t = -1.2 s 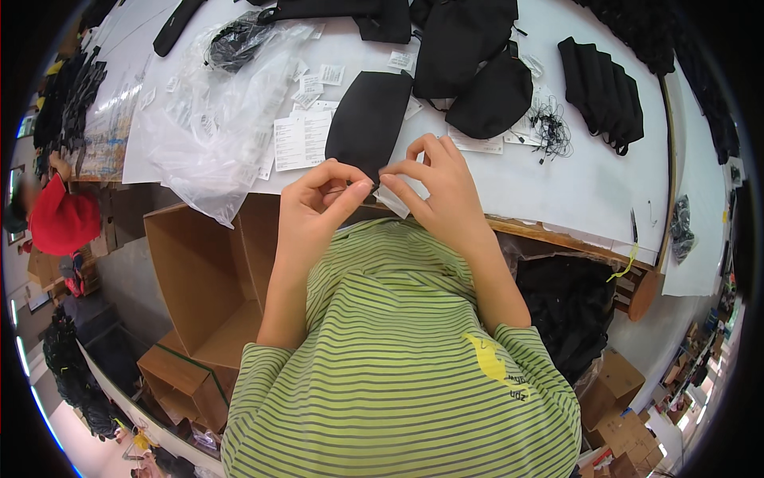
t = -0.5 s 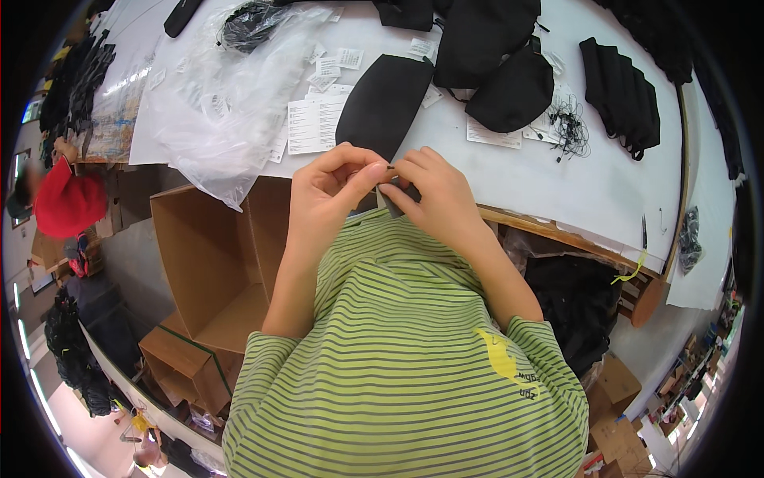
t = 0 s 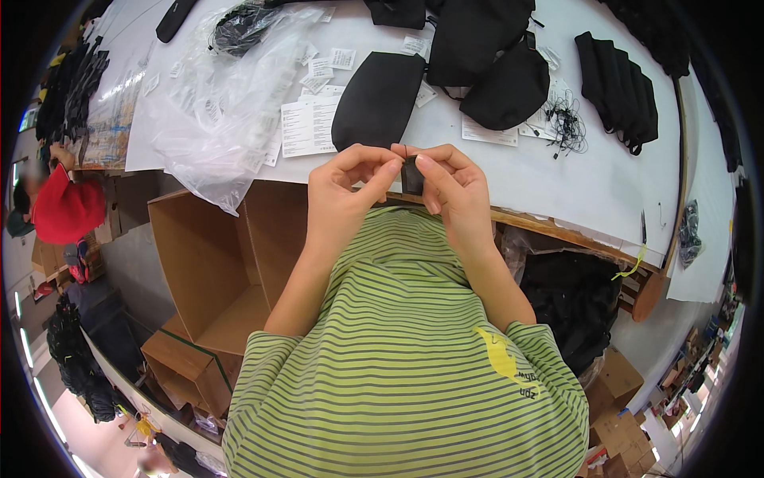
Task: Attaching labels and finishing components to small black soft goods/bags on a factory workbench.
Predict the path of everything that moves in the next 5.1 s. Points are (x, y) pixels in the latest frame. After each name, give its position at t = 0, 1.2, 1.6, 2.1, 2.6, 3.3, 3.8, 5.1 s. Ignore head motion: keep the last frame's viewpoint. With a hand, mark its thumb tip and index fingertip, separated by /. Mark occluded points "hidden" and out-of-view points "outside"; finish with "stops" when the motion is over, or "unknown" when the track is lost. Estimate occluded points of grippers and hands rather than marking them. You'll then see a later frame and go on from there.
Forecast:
black zippered pouch: (377, 103) (377, 103) (377, 103) (407, 100) (365, 97) (406, 151) (398, 197) (442, 217)
dark hang tag with string: (412, 177) (417, 175) (428, 169) (486, 157) (444, 137) (495, 138) (545, 182) (429, 205)
left hand: (395, 164)/(396, 160) (397, 165)/(396, 160) (404, 154)/(401, 148) (392, 96)/(414, 82) (341, 97)/(344, 82) (369, 167)/(360, 149) (372, 200)/(360, 192) (427, 230)/(428, 212)
right hand: (421, 157)/(414, 158) (417, 164)/(412, 156) (429, 158)/(423, 150) (490, 186)/(488, 180) (470, 177)/(477, 173) (485, 138)/(495, 132) (522, 199)/(534, 166) (441, 216)/(451, 209)

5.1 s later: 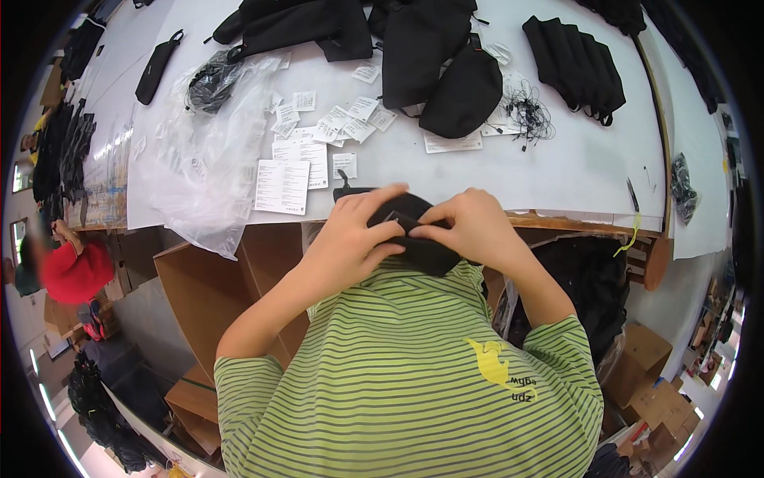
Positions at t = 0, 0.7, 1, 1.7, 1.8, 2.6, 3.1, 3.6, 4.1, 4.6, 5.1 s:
black zippered pouch: (406, 233) (401, 223) (398, 197) (340, 151) (353, 161) (353, 154) (337, 149) (365, 149) (377, 164) (381, 192) (375, 207)
small white sachet: hidden (330, 120) (397, 178) hidden hidden hidden hidden hidden hidden hidden hidden
left hand: (403, 247)/(400, 230) (317, 130)/(314, 123) (380, 184)/(379, 162) (338, 162)/(340, 145) (350, 172)/(346, 147) (352, 150)/(364, 140) (333, 144)/(345, 133) (331, 164)/(328, 134) (355, 189)/(330, 162) (297, 147)/(322, 149) (305, 165)/(316, 173)
right hand: (414, 231)/(425, 223) (433, 250)/(447, 236) (429, 223)/(441, 211) (423, 175)/(409, 179) (433, 176)/(414, 179) (398, 224)/(408, 217) (394, 216)/(403, 201) (414, 197)/(423, 164) (438, 202)/(441, 183) (450, 211)/(453, 197) (449, 217)/(454, 200)

